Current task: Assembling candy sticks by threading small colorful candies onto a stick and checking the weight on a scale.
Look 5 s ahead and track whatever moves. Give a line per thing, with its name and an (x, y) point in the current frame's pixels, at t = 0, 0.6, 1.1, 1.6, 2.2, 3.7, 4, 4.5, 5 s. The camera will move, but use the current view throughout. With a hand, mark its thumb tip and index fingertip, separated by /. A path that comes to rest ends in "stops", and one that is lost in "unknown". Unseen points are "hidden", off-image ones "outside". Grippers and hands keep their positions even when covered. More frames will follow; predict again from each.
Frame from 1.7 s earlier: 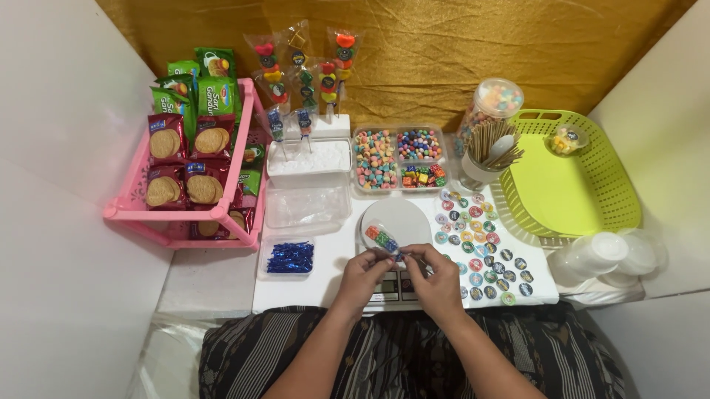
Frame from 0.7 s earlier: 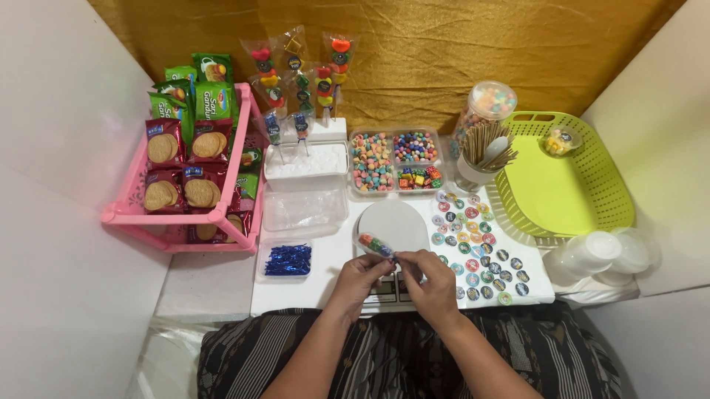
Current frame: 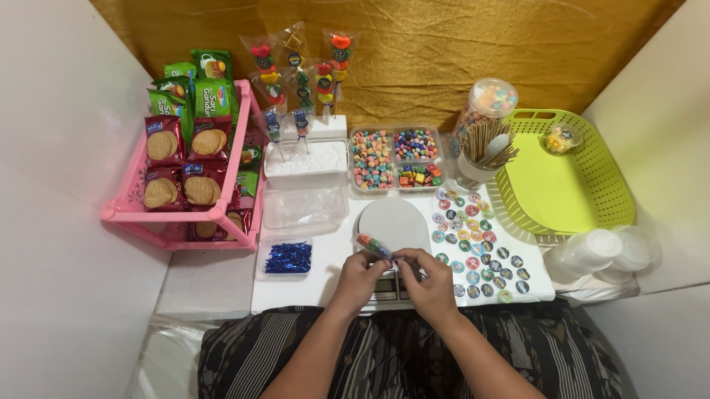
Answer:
colorful candy stick in clear wrapper: (378, 248) (384, 244) (385, 241) (381, 246) (385, 241) (387, 237) (387, 237) (387, 252) (390, 261)
left hand: (390, 264)/(389, 260) (393, 266)/(387, 265) (390, 263)/(390, 264) (393, 257)/(396, 266) (396, 263)/(389, 260) (393, 259)/(392, 256) (390, 260)/(390, 259) (381, 254)/(379, 242) (376, 251)/(379, 246)

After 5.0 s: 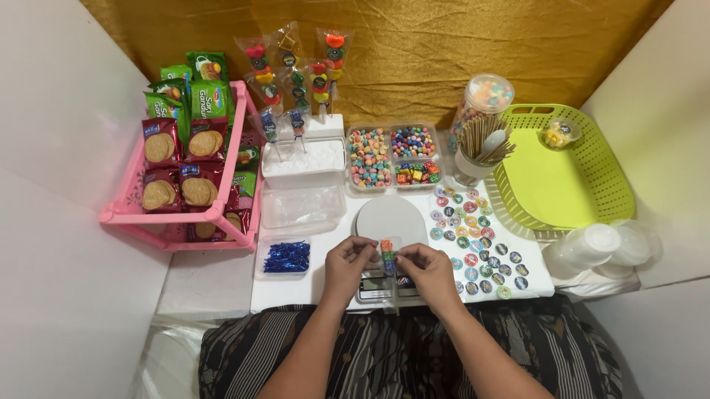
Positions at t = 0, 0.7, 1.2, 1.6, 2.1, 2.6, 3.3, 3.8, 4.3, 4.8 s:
colorful candy stick in clear wrapper: (388, 259) (391, 268) (392, 257) (386, 241) (388, 240) (388, 240) (388, 240) (388, 240) (388, 240) (386, 246)
small dark round sticker: (500, 248) (500, 248) (500, 248) (500, 248) (500, 248) (504, 246) (511, 239) (452, 230) (405, 250) (408, 249)
left hand: (373, 249)/(377, 245) (385, 256)/(385, 250) (374, 242)/(382, 237) (388, 233)/(381, 204) (480, 295)/(486, 264) (479, 293)/(485, 264) (483, 294)/(485, 265) (444, 228)/(448, 230) (401, 252)/(404, 252) (383, 254)/(369, 240)
right hand: (396, 261)/(395, 254) (399, 255)/(395, 252) (409, 244)/(404, 240) (502, 231)/(490, 220) (512, 247)/(511, 242) (502, 251)/(512, 243) (512, 244)/(511, 240) (453, 237)/(448, 232) (409, 256)/(407, 251) (414, 250)/(409, 246)

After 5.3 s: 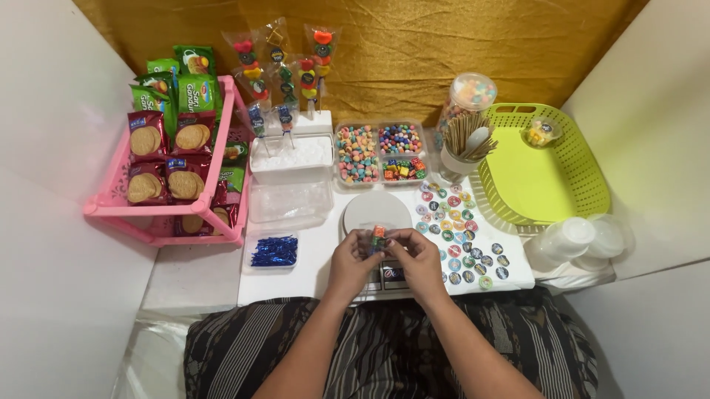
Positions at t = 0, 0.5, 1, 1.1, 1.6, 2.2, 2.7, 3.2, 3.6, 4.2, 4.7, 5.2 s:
colorful candy stick in clear wrapper: (377, 242) (378, 242) (382, 244) (382, 244) (389, 247) (387, 251) (385, 251) (381, 249) (359, 236) (351, 225) (343, 222) (340, 229)
small dark round sticker: (380, 243) (380, 243) (382, 244) (382, 243) hidden hidden hidden hidden (357, 233) (346, 221) (338, 219) hidden
left hand: (384, 258)/(373, 236) (391, 249)/(379, 236) (381, 243)/(382, 238) (379, 243)/(381, 240) (384, 247)/(388, 245) (384, 247)/(388, 244) (382, 243)/(387, 243) (379, 240)/(380, 241) (348, 229)/(352, 228) (370, 242)/(342, 217) (364, 240)/(332, 215) (336, 225)/(339, 225)
right hand: (388, 243)/(386, 238) (385, 243)/(387, 239) (386, 243)/(388, 240) (384, 242)/(388, 239) (391, 240)/(409, 216) (389, 240)/(389, 239) (385, 241)/(385, 237) (384, 244)/(384, 236) (390, 252)/(383, 247) (385, 256)/(379, 246) (386, 259)/(380, 254) (386, 260)/(380, 256)

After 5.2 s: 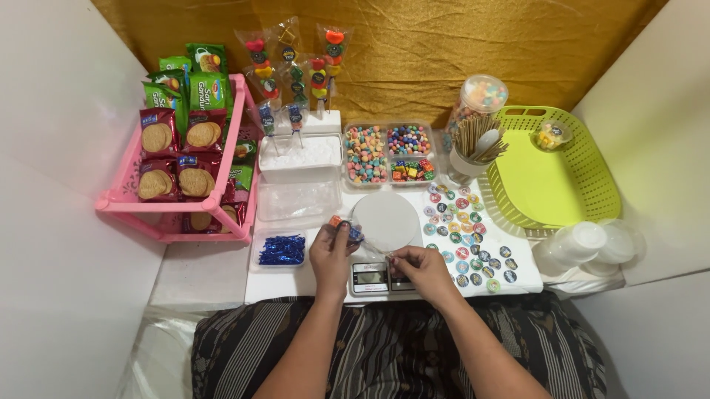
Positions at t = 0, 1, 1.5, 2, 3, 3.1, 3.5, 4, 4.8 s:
colorful candy stick in clear wrapper: (349, 231) (361, 211) (358, 218) (399, 254) (398, 254) (396, 254) (397, 255) (402, 256) (361, 222)
small dark round sticker: hidden hidden hidden hidden hidden hidden (397, 250) (381, 237) (356, 217)
left hand: (346, 226)/(349, 226) (374, 223)/(370, 223) (355, 215)/(355, 216) (400, 256)/(397, 252) (393, 247)/(395, 250) (391, 247)/(393, 250) (390, 247)/(392, 249) (398, 259)/(396, 249) (361, 230)/(354, 216)
right hand: (394, 262)/(388, 258) (397, 254)/(393, 248) (396, 262)/(389, 253) (400, 249)/(400, 244) (401, 244)/(397, 241) (399, 247)/(395, 240) (400, 247)/(396, 239) (402, 245)/(399, 239) (393, 266)/(385, 259)

